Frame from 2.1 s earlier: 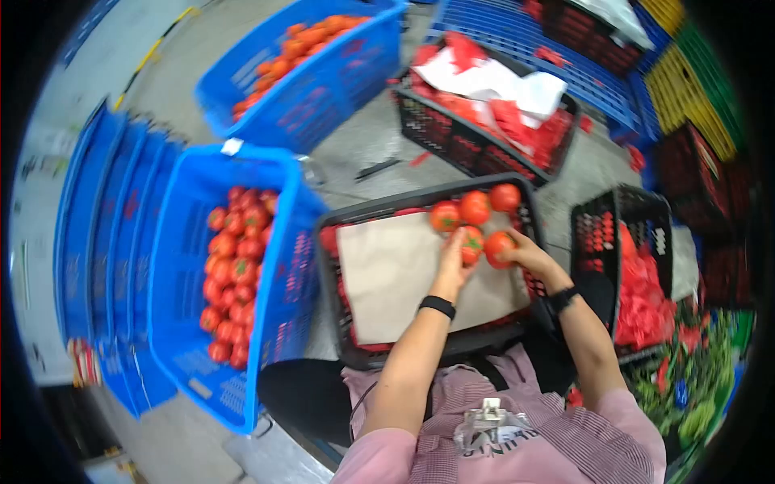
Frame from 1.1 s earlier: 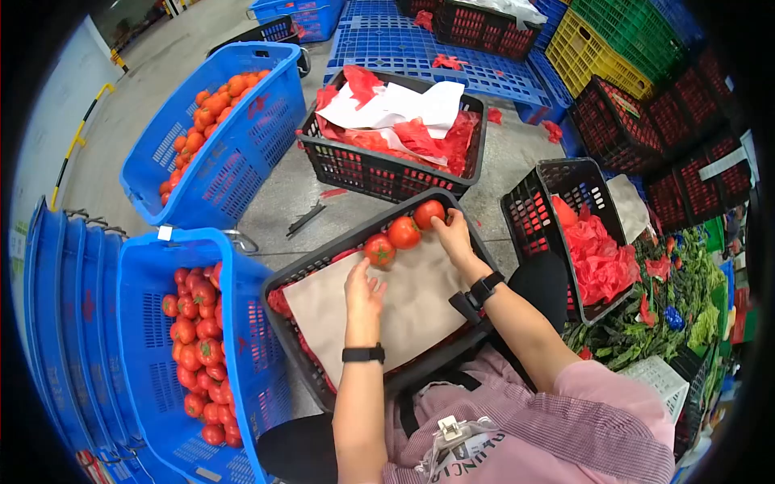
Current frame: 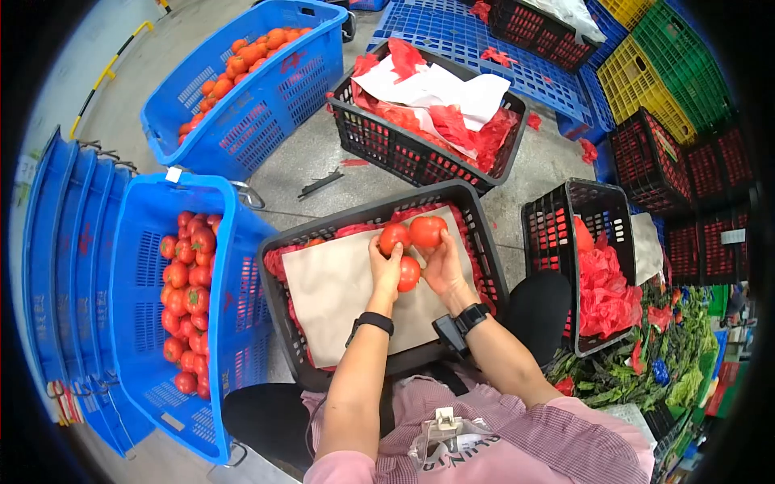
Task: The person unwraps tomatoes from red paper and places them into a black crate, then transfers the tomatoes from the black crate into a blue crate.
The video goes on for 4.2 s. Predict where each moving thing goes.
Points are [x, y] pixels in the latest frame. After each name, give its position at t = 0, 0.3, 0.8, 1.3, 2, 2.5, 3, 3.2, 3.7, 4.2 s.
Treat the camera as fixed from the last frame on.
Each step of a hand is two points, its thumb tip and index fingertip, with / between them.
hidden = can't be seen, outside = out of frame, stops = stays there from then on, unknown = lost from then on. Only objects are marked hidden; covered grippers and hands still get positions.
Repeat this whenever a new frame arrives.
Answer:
red tomato: [394, 238] [372, 270] [210, 332] hidden hidden hidden hidden hidden hidden hidden
red tomato: [406, 273] [383, 305] [230, 378] hidden hidden hidden hidden hidden hidden hidden
red tomato: [427, 232] [397, 270] [229, 341] hidden hidden hidden hidden hidden hidden hidden
beige paper sheet: [369, 288] [369, 288] [369, 288] [369, 288] [398, 257] [633, 261] [618, 275] stops
black plastic crate: [381, 284] [381, 284] [381, 284] [381, 284] [381, 284] [390, 277] [393, 280] [398, 284] [395, 283] [379, 282]
bunch of red wrapping paper: hidden hidden hidden hidden hidden [395, 262] [395, 262] [395, 262] [395, 262] [418, 230]
left hand: [397, 243]/[377, 233] [369, 275]/[371, 263] [201, 346]/[219, 331] [204, 343]/[205, 331] [317, 307]/[300, 307] [328, 314]/[291, 316] [313, 308]/[313, 309] [340, 328]/[339, 322] [334, 298]/[316, 278] [282, 301]/[259, 289]
right hand: [446, 231]/[429, 224] [413, 270]/[399, 259] [231, 319]/[221, 313] [341, 260]/[342, 239] [484, 259]/[489, 245] [654, 307]/[657, 311] [441, 258]/[437, 247] [512, 226]/[512, 214] [583, 312]/[591, 310] [423, 253]/[425, 208]

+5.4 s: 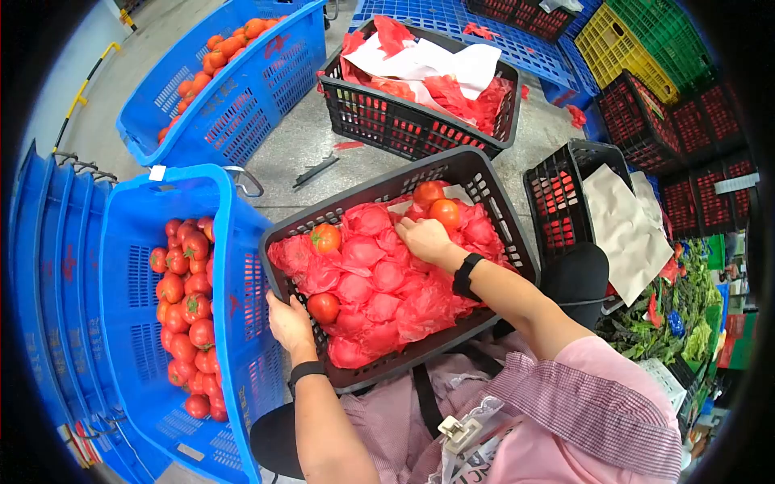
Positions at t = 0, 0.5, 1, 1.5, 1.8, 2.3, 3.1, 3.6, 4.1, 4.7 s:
bunch of red wrapping paper: [418, 240] [400, 233] [395, 235] [396, 247] [399, 239] [418, 220] [369, 188] [428, 234] [408, 252] [443, 275]
left hand: [293, 297]/[270, 292] [290, 299]/[271, 294] [291, 299]/[272, 293] [292, 300]/[271, 293] [329, 288]/[319, 258] [331, 274]/[320, 265] [357, 278]/[302, 260] [380, 306]/[384, 299] [362, 294]/[342, 272] [459, 325]/[455, 318]
right hand: [408, 234]/[404, 224] [366, 231]/[390, 201] [368, 234]/[361, 224] [371, 274]/[357, 247] [364, 266]/[362, 262] [405, 188]/[403, 184] [382, 185]/[379, 172] [401, 260]/[396, 220] [396, 260]/[399, 240] [442, 252]/[433, 236]

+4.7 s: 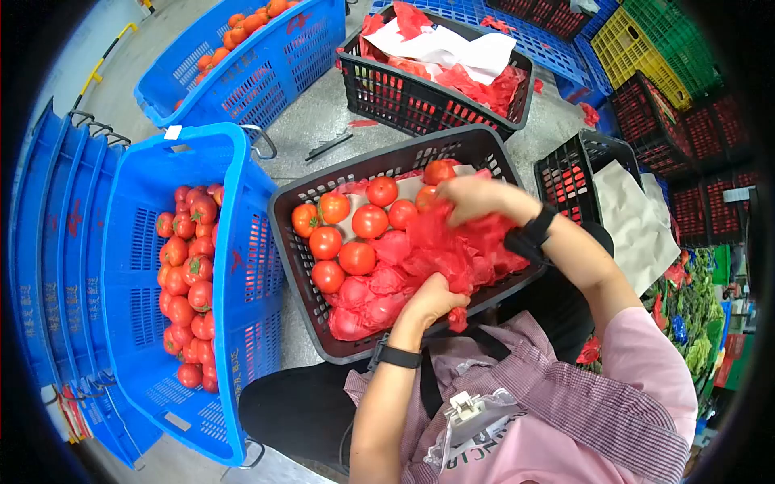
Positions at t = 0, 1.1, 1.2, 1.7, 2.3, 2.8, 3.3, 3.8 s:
bunch of red wrapping paper: [451, 246] [416, 279] [416, 273] [412, 268] [472, 266] [643, 207] [624, 255] [624, 255]
bunch of red wrapping paper: hidden hidden hidden hidden hidden [405, 272] [399, 270] [377, 281]
left hand: [465, 298]/[461, 290] [360, 297]/[351, 290] [389, 298]/[381, 285] [371, 301]/[351, 290] [456, 228]/[462, 214] [389, 312]/[356, 272] [366, 280]/[367, 275] [371, 288]/[373, 278]
right hand: [450, 221]/[443, 205] [429, 305]/[427, 295] [415, 278]/[397, 268] [400, 269]/[393, 263] [459, 276]/[441, 241] [642, 213]/[648, 198] [606, 201]/[602, 177] [406, 264]/[387, 244]

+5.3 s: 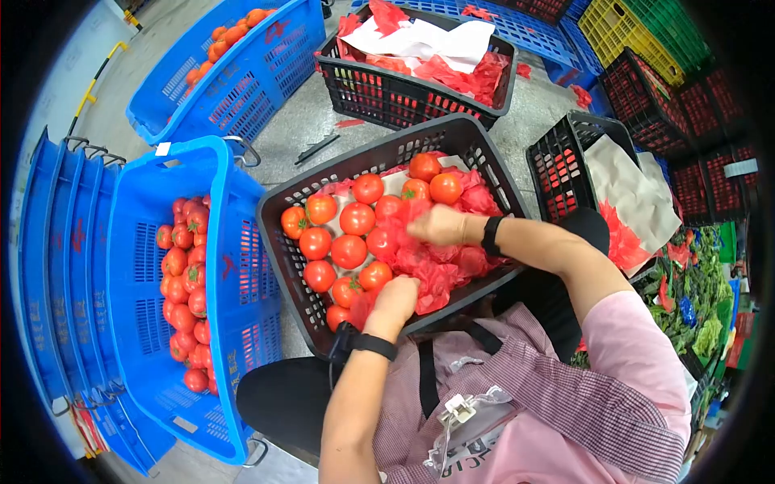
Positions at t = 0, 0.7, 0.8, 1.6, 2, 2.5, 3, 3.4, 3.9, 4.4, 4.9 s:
bunch of red wrapping paper: [414, 264] [338, 262] [351, 255] [424, 227] [545, 162] [609, 191] stops
bunch of red wrapping paper: [472, 224] [472, 224] [472, 224] [472, 224] [472, 224] [476, 228] [464, 222] [464, 207] [463, 212] [460, 245] [462, 202]
left hand: [411, 290]/[413, 284] [304, 246]/[295, 221] [303, 245]/[290, 220] [406, 208]/[404, 197] [529, 132]/[516, 109] [457, 223]/[451, 193] [441, 195]/[438, 194] [449, 221]/[446, 203] [435, 194]/[435, 197] [449, 260]/[447, 238] [446, 183]/[453, 171]
right hand: [422, 234]/[424, 233] [422, 261]/[415, 254] [440, 211]/[435, 209] [428, 197]/[417, 193] [559, 147]/[549, 112] [595, 160]/[594, 145] [458, 164]/[458, 164] [483, 204]/[483, 192] [478, 180]/[478, 183] [482, 242]/[474, 226] [476, 177]/[465, 169]

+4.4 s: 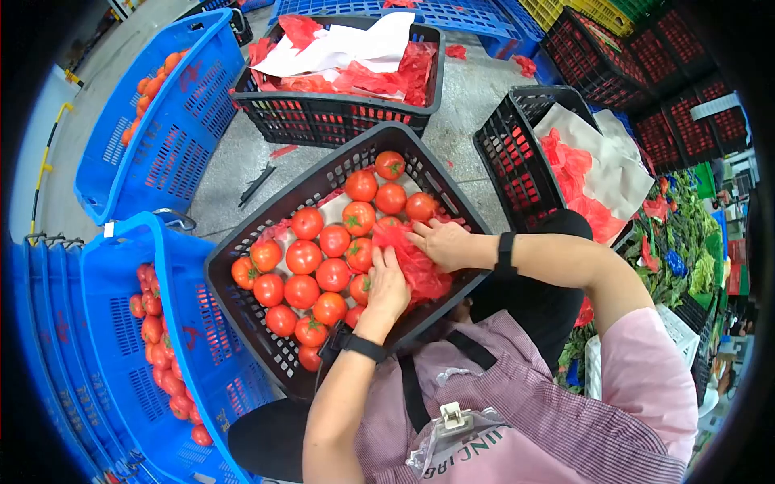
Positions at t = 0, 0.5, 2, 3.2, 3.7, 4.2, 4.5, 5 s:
bunch of red wrapping paper: [412, 263] [399, 226] [401, 278] [395, 282] [383, 272] [489, 212] [581, 181] [581, 181]
left hand: [403, 282]/[396, 260] [376, 210]/[381, 195] [399, 319]/[370, 296] [399, 303]/[395, 300] [359, 267]/[355, 249] [463, 222]/[439, 190] [331, 277]/[306, 263] [341, 285]/[302, 266]
right hand: [434, 256]/[423, 241] [408, 196]/[393, 191] [453, 255]/[454, 250] [433, 290]/[432, 285] [407, 264]/[383, 260] [516, 171]/[499, 165] [602, 181]/[602, 161] [447, 237]/[426, 227]

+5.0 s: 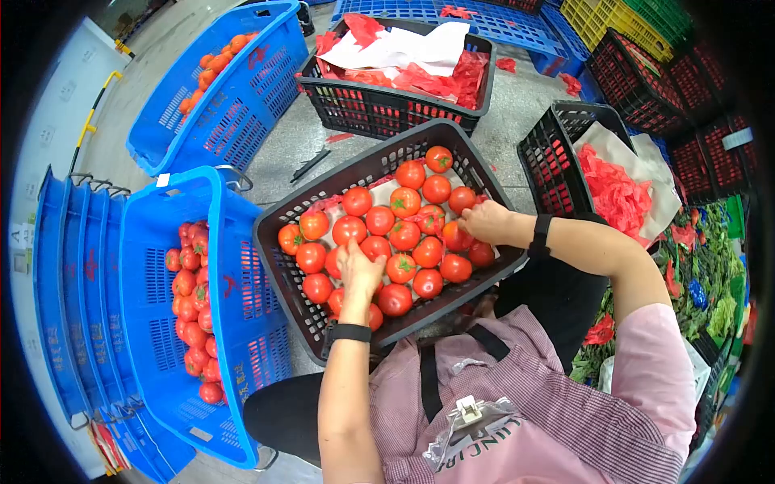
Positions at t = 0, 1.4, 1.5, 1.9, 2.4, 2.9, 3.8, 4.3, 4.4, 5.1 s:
red tomato: [404, 235] [403, 232] [386, 230] [171, 328] hidden hidden hidden hidden hidden hidden
red tomato: [406, 202] [401, 200] [400, 200] [389, 201] [260, 220] hidden hidden hidden hidden hidden
red tomato: [430, 219] [427, 220] [425, 220] [383, 226] [303, 240] hidden hidden hidden hidden hidden
red tomato: [339, 261] [339, 261] [339, 261] [339, 261] [339, 261] [342, 261] [349, 241] [180, 304] [177, 311] hidden
red tomato: [349, 231] [349, 231] [349, 231] [349, 231] [344, 233] [338, 236] [339, 211] [167, 252] [165, 277] hidden
red tomato: [375, 249] [375, 249] [375, 249] [375, 249] [375, 249] [375, 249] [361, 214] [183, 295] [175, 305] hidden
left hand: [382, 259]/[348, 238] [410, 240]/[397, 217] [393, 238]/[378, 217] [151, 330]/[171, 316] [217, 333]/[184, 331] [342, 286]/[314, 256] [346, 254]/[332, 236] [154, 311]/[169, 290] [158, 316]/[171, 299] [320, 280]/[314, 258]
right hand: [484, 227]/[466, 215] [416, 208]/[396, 196] [409, 213]/[391, 200] [391, 232]/[368, 211] [241, 229]/[252, 234] [324, 235]/[329, 217] [364, 201]/[348, 220] [165, 250]/[177, 258] [174, 259]/[181, 253] [306, 244]/[304, 224]

